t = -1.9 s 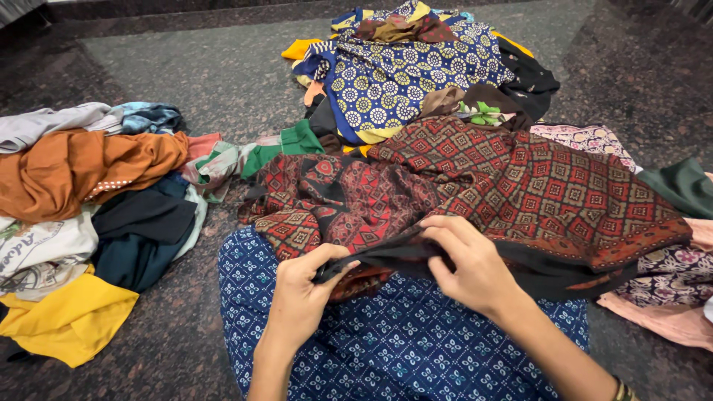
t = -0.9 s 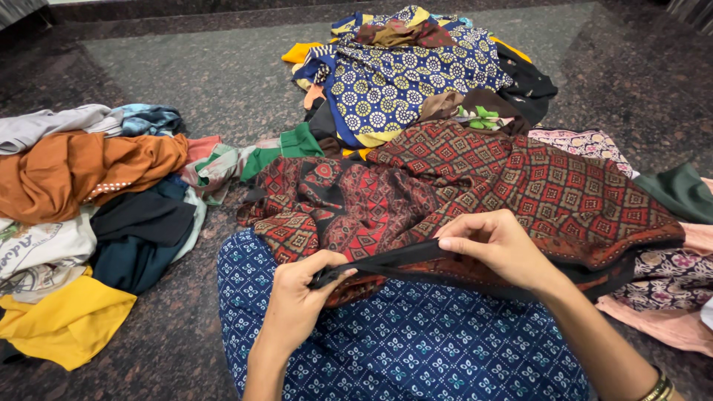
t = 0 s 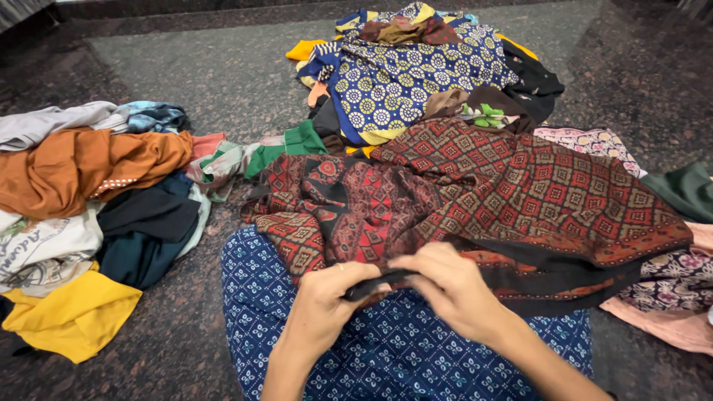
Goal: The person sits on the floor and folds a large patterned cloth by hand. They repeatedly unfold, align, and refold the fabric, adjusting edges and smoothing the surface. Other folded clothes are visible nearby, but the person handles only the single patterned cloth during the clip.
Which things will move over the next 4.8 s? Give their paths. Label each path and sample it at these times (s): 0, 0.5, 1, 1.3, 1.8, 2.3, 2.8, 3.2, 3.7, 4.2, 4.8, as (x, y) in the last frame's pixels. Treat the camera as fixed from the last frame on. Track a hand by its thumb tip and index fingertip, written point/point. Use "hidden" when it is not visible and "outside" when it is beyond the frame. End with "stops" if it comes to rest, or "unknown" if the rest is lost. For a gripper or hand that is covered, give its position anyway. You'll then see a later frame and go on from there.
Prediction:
red and black patterned cloth: (457, 206) (463, 208) (467, 169) (473, 186) (454, 190) (431, 188) (445, 183) (422, 186) (413, 189) (414, 181) (433, 185)
left hand: (375, 288)/(373, 271) (286, 304)/(269, 271) (167, 171)/(173, 141) (208, 248)/(199, 235) (96, 282)/(134, 287) (92, 290)/(125, 299) (76, 298)/(123, 299) (67, 306)/(121, 300) (63, 310)/(117, 305) (40, 294)/(98, 290) (48, 303)/(118, 296)
right hand: (419, 273)/(408, 256) (641, 208)/(640, 192) (626, 194)/(619, 175) (600, 255)/(582, 239) (396, 250)/(395, 229) (364, 248)/(362, 235) (384, 171)/(378, 164) (354, 232)/(343, 211) (342, 229)/(341, 223) (402, 220)/(400, 213) (407, 237)/(408, 229)

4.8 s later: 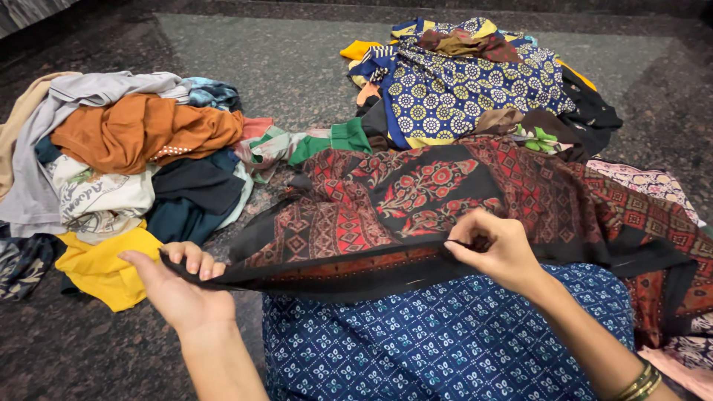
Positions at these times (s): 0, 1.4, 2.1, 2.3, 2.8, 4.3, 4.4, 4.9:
red and black patterned cloth: (490, 198) (469, 203) (465, 202) (464, 203) (458, 202) (448, 231) (455, 248) (577, 217)
left hand: (117, 257)/(175, 260) (83, 314)/(141, 294) (86, 314)/(140, 296) (89, 314)/(142, 297) (81, 311)/(134, 292) (63, 160)/(101, 193) (151, 126)/(149, 155) (435, 176)/(433, 175)
right hand: (451, 246)/(454, 238) (399, 288)/(401, 273) (410, 267)/(411, 263) (409, 260)/(416, 259) (412, 254)/(400, 244) (453, 196)/(442, 191) (442, 210)/(435, 205) (458, 238)/(451, 221)

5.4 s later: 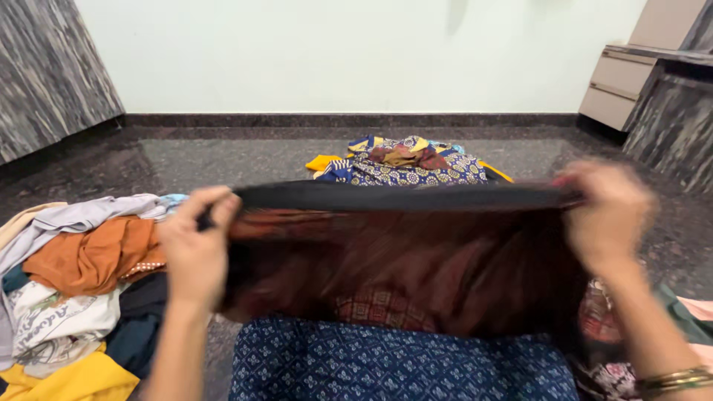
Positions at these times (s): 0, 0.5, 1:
red and black patterned cloth: (423, 256) (455, 287) (436, 269)
left hand: (235, 201)/(233, 197) (294, 273)/(291, 265) (273, 273)/(268, 269)
right hand: (583, 201)/(573, 189) (566, 373)/(548, 352) (426, 333)/(427, 325)

